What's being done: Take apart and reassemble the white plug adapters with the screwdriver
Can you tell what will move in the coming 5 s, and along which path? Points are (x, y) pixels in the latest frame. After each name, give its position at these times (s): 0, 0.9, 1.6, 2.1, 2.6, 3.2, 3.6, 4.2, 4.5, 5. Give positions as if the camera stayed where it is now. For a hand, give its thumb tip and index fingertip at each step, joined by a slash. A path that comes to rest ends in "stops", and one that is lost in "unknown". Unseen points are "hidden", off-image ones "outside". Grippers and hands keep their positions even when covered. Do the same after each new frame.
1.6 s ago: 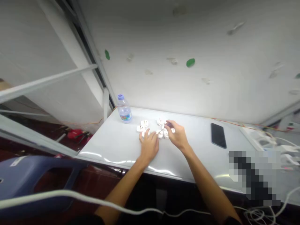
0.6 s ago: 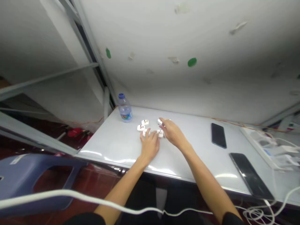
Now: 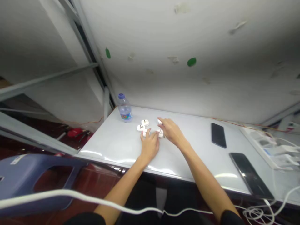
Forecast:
small purple-handled screwdriver: (162, 126) (163, 125) (172, 130) (176, 126) (170, 129) (172, 127) (170, 128) (170, 128) (172, 126) (169, 129)
white plug adapter: (160, 133) (161, 134) (168, 133) (169, 134) (166, 133) stops
left hand: (157, 139)/(160, 134) (158, 139)/(160, 135) (160, 134)/(163, 130) (161, 138)/(166, 133) (158, 137)/(163, 133) stops
right hand: (161, 125)/(158, 118) (160, 126)/(159, 122) (169, 131)/(167, 127) (173, 128)/(171, 123) (167, 130)/(165, 126) (169, 128)/(168, 123) (167, 130)/(165, 126) (167, 130)/(165, 126) (169, 127)/(167, 123) (165, 130)/(163, 126)

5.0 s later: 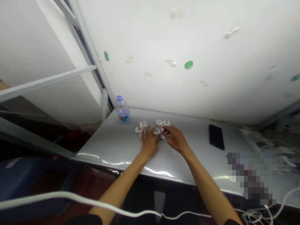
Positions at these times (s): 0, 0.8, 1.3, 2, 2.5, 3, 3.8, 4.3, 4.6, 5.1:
small purple-handled screwdriver: (166, 131) (167, 131) (168, 131) (169, 130) (168, 133) (172, 126) stops
right hand: (163, 132)/(161, 128) (164, 132)/(162, 128) (164, 133)/(163, 129) (167, 131)/(165, 127) (165, 134)/(163, 131) (169, 127)/(167, 123) stops

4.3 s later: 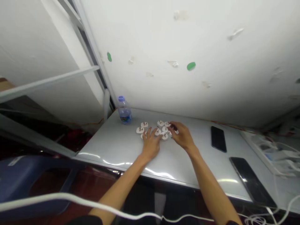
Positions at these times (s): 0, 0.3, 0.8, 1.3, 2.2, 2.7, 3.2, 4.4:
right hand: (169, 128)/(168, 124) (169, 128)/(167, 124) (168, 129)/(167, 125) (169, 128)/(168, 125) (170, 128)/(169, 124) (170, 127)/(166, 119) (168, 128)/(163, 120) (167, 129)/(162, 122)

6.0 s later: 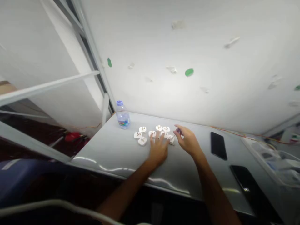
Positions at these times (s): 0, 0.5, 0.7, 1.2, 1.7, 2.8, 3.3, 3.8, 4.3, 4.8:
small purple-handled screwdriver: (178, 131) (175, 136) (176, 137) (177, 136) (177, 135) (172, 132) (172, 132) (169, 132) stops
white plug adapter: (171, 138) (163, 142) stops
left hand: (165, 147)/(170, 139) (162, 144)/(162, 143) (160, 143)/(162, 142) stops
right hand: (175, 131)/(173, 125) (172, 136)/(170, 130) (172, 137)/(170, 132) (174, 136)/(172, 131) (174, 135)/(172, 130) (169, 132)/(167, 127) (168, 132)/(167, 128) (166, 133)/(165, 128) stops

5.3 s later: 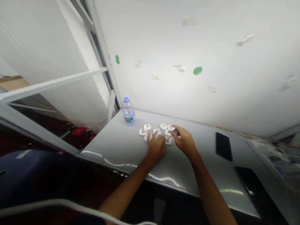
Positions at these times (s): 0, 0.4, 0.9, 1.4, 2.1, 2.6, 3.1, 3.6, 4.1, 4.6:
small purple-handled screwdriver: (175, 131) (174, 131) (171, 131) (171, 132) (171, 131) (170, 132) (171, 132) (176, 128) (181, 130) (182, 128)
white plug adapter: (168, 141) (168, 140) (168, 141) (169, 140) (169, 141) (169, 141) (169, 141) (167, 141) (161, 139) (155, 137)
white plug adapter: (168, 133) (168, 133) (168, 133) (168, 133) (168, 133) (168, 133) (168, 133) (168, 133) (170, 133) (172, 138)
right hand: (171, 132)/(170, 127) (171, 132)/(169, 126) (172, 131)/(167, 125) (170, 132)/(166, 127) (170, 133)/(165, 125) (171, 133)/(166, 125) (171, 133)/(165, 126) (176, 129)/(172, 124) (180, 130)/(177, 126) (182, 128)/(178, 123)

